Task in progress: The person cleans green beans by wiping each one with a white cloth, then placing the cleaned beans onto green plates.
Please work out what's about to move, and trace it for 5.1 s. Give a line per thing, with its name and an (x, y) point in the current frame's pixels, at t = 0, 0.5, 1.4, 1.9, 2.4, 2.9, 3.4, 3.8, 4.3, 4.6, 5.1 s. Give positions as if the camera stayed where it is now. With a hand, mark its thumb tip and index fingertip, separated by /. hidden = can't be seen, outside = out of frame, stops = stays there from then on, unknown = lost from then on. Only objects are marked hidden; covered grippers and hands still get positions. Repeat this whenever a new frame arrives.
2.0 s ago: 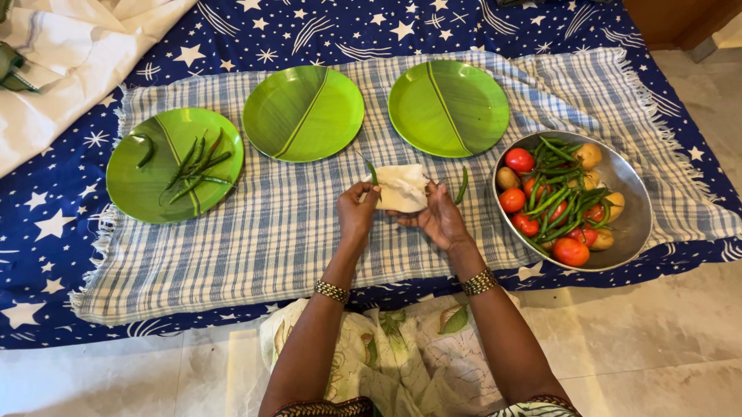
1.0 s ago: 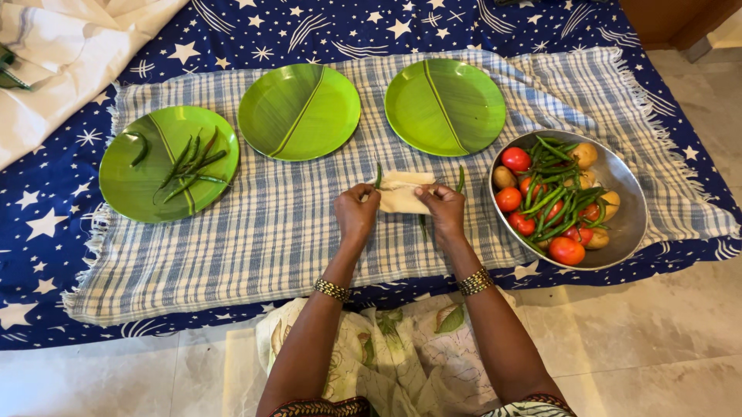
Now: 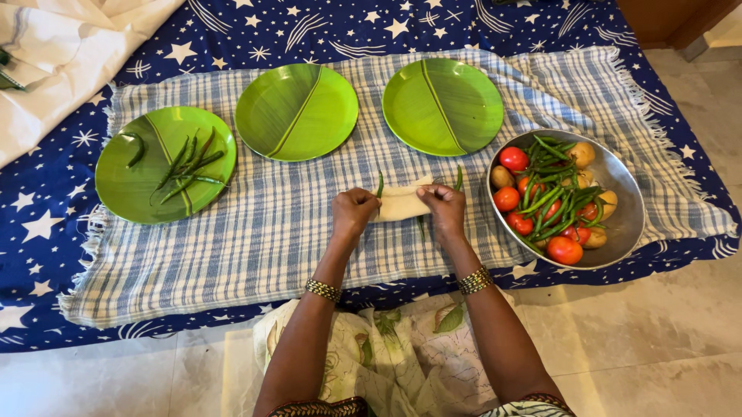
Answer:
white cloth: (402, 202) (398, 200) (403, 214) (406, 223) (403, 201) (416, 198) (403, 190) (405, 196) (402, 202) (397, 204) (397, 210)
green bean: (380, 185) (366, 184) (381, 190) (395, 213) (398, 186) (389, 178) (405, 188) hidden hidden hidden (353, 179)
green bean: (421, 225) (421, 222) hidden hidden hidden hidden (428, 188) stops
left hand: (377, 199)/(376, 201) (368, 197)/(369, 201) (374, 202)/(372, 203) (390, 226)/(390, 226) (395, 203)/(396, 210) (383, 189)/(381, 190) (407, 202)/(409, 207) (411, 209)/(409, 215) (389, 187)/(385, 183) (381, 187)/(380, 187) (319, 172)/(323, 173)
right hand: (418, 191)/(418, 187) (441, 177)/(439, 176) (414, 213)/(431, 190) (419, 214)/(422, 180) (436, 187)/(424, 186) (420, 194)/(414, 188) (437, 191)/(410, 189) (414, 195)/(409, 181) (407, 196)/(401, 186) (401, 200)/(396, 193) (399, 203)/(394, 200)

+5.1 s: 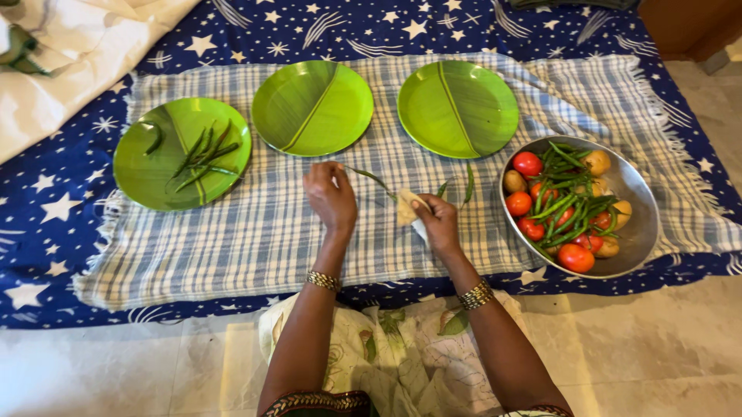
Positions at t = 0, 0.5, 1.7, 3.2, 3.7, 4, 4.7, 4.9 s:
white cloth: (410, 210) (414, 210) (424, 193) (452, 192) (481, 188) (479, 183) (429, 194) (428, 197)
green bean: (369, 176) hidden (203, 113) stops
green bean: (441, 191) (445, 190) hidden hidden (444, 208) (404, 165) hidden hidden
left hand: (336, 167)/(339, 169) (312, 146)/(290, 139) (413, 181)/(416, 182) (399, 183)/(401, 181) (430, 211)/(436, 198) (400, 185)/(401, 176) (414, 187)/(414, 177) (417, 186)/(415, 174)
right hand: (412, 202)/(408, 199) (416, 200)/(413, 198) (439, 189)/(434, 181) (460, 184)/(460, 177) (495, 182)/(497, 173) (496, 178)/(496, 167) (431, 191)/(427, 186) (431, 192)/(423, 188)

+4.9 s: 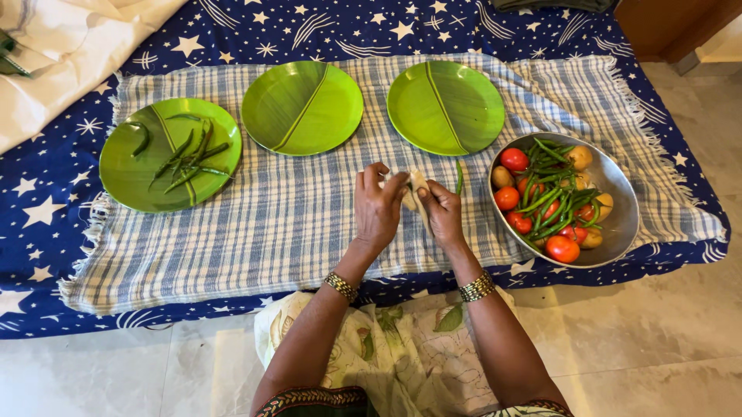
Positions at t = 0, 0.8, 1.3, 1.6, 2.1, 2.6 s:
white cloth: (416, 195) (412, 201) (420, 199) (442, 194) (430, 186) (432, 184)
green bean: hidden (407, 189) (389, 175) (331, 159) (437, 183) (433, 188)
left hand: (404, 184)/(403, 172) (395, 180)/(393, 180) (350, 164)/(350, 170) (323, 164)/(327, 162) (416, 214)/(426, 208) (415, 208)/(412, 198)
right hand: (418, 190)/(410, 186) (420, 191)/(408, 186) (426, 186)/(413, 190) (464, 180)/(450, 172) (459, 186)/(429, 173) (450, 185)/(440, 173)

